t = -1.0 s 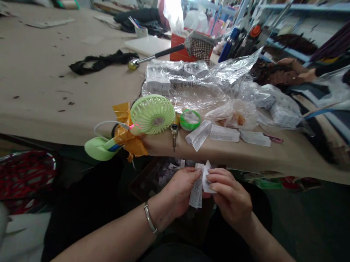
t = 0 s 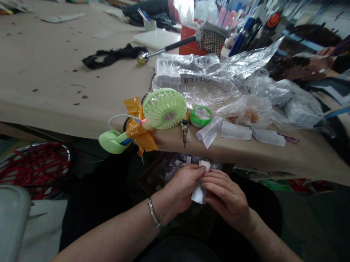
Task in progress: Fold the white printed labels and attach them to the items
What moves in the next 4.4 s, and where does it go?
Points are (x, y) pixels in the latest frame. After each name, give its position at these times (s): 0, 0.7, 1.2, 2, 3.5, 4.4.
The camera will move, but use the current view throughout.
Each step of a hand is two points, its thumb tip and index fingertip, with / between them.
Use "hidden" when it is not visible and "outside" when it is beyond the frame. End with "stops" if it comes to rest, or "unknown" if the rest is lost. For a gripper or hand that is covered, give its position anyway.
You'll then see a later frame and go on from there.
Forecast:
white printed label bunch: (200, 184) (202, 195) (191, 192) (182, 160) (183, 154) hidden
left hand: (211, 168)/(211, 171) (216, 183)/(215, 195) (204, 173)/(205, 183) (183, 161)/(189, 161) (181, 153)/(185, 160) (206, 154)/(211, 161)
right hand: (211, 195)/(206, 189) (212, 188)/(202, 178) (202, 179)/(197, 164) (185, 157)/(187, 160) (187, 153)/(186, 152) (214, 174)/(206, 171)

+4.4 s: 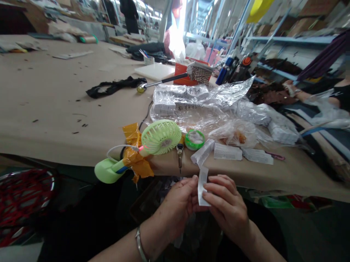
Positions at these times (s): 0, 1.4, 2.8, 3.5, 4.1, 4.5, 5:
white printed label bunch: (203, 187) (204, 203) (204, 199) (203, 204) (204, 208) (201, 207) (197, 206)
left hand: (202, 179)/(207, 185) (209, 188)/(211, 188) (212, 187)/(210, 186) (210, 192)/(208, 190) (211, 193)/(210, 194) (210, 194)/(211, 193) (203, 191)/(202, 193)
right hand: (210, 199)/(202, 198) (222, 164)/(220, 164) (220, 202)/(214, 194) (254, 175)/(251, 167) (259, 168)/(255, 168) (213, 219)/(204, 216) (203, 219)/(195, 219)

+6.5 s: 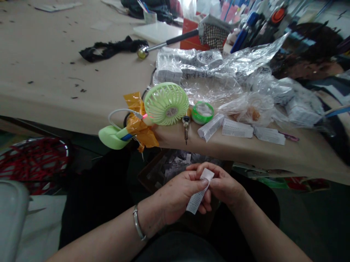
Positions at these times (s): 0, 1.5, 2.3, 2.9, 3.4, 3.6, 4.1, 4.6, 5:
white printed label bunch: (199, 192) (184, 154) (185, 150) hidden hidden hidden hidden hidden hidden
white printed label bunch: hidden hidden hidden hidden (210, 131) (212, 133) (197, 168) (193, 177) (205, 175)
left hand: (214, 181)/(213, 193) (184, 154)/(189, 156) (183, 147)/(186, 154) (180, 155)/(184, 160) (185, 160)/(190, 162) (200, 159)/(202, 166) (208, 153)/(207, 158) (201, 161)/(201, 167) (213, 164)/(212, 167)
right hand: (208, 182)/(199, 175) (188, 152)/(189, 156) (190, 148)/(189, 152) (197, 157)/(195, 155) (210, 144)/(208, 141) (215, 144)/(211, 144) (213, 151)/(206, 141) (219, 125)/(225, 107) (229, 144)/(231, 133)

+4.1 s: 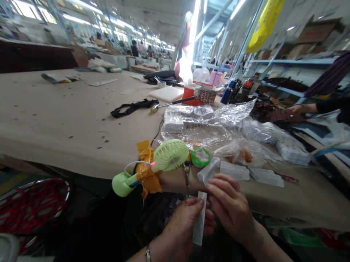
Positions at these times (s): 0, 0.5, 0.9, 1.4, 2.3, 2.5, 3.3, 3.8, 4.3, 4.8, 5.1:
white printed label bunch: (200, 218) (197, 229) (208, 227) (215, 224) (213, 229) (213, 232) (207, 236) (199, 243) outside outside (193, 260)
white printed label: hidden hidden (236, 170) (235, 184) hidden hidden hidden hidden hidden hidden hidden
left hand: (209, 200)/(209, 205) (204, 210)/(204, 216) (216, 213)/(215, 216) (219, 208)/(222, 211) (221, 210)/(223, 215) (219, 212)/(219, 218) (217, 218)/(216, 223) (208, 223)/(207, 229) (212, 241)/(219, 260) (214, 257)/outside (206, 241)/(207, 258)
right hand: (213, 198)/(205, 187) (216, 171)/(219, 155) (229, 189)/(229, 177) (236, 196)/(232, 195) (239, 223)/(236, 206) (255, 193)/(264, 177) (216, 251)/(207, 251) outside/(195, 260) outside/(198, 233) outside/(197, 244) (205, 245)/(198, 221)

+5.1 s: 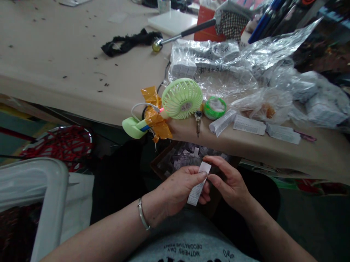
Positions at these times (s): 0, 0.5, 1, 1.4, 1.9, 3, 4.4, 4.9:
white printed label bunch: (199, 184) (195, 182) (194, 171) (196, 147) (196, 143) hidden hidden hidden
white printed label bunch: hidden hidden hidden hidden hidden hidden (213, 167) (221, 169)
left hand: (211, 174)/(211, 184) (207, 171)/(208, 179) (202, 163)/(204, 172) (195, 146)/(199, 149) (194, 140)/(198, 144) (189, 149)/(193, 149) (222, 155)/(223, 156) (231, 155)/(235, 156)
right hand: (209, 176)/(205, 161) (205, 173)/(202, 158) (200, 157)/(201, 160) (200, 147)/(199, 149) (201, 142)/(199, 143) (217, 148)/(213, 144) (239, 143)/(238, 135) (231, 165)/(224, 166)

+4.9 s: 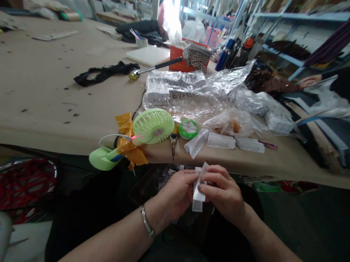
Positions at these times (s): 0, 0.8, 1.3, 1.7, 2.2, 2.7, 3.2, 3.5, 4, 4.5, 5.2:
white printed label bunch: (197, 192) (194, 195) (192, 195) (192, 197) (187, 196) (187, 200) (189, 212) (186, 209) (182, 206) (176, 200) (172, 169)
white printed label: hidden (252, 143) (253, 154) (204, 192) hidden hidden hidden hidden hidden hidden hidden
left hand: (205, 176)/(210, 176) (203, 178)/(205, 181) (201, 181)/(201, 183) (201, 182)/(204, 184) (197, 182)/(197, 183) (196, 182)/(200, 186) (202, 196)/(203, 209) (198, 193)/(199, 202) (193, 189)/(195, 196) (184, 185)/(186, 197) (169, 168)/(174, 171)
right hand: (207, 186)/(200, 189) (232, 170)/(238, 152) (247, 164)/(245, 161) (211, 195)/(206, 197) (192, 201)/(185, 205) (198, 203)/(196, 192) (199, 203)/(191, 191) (194, 198)/(187, 181) (192, 193)/(186, 179) (183, 180)/(184, 183) (175, 169)/(176, 171)

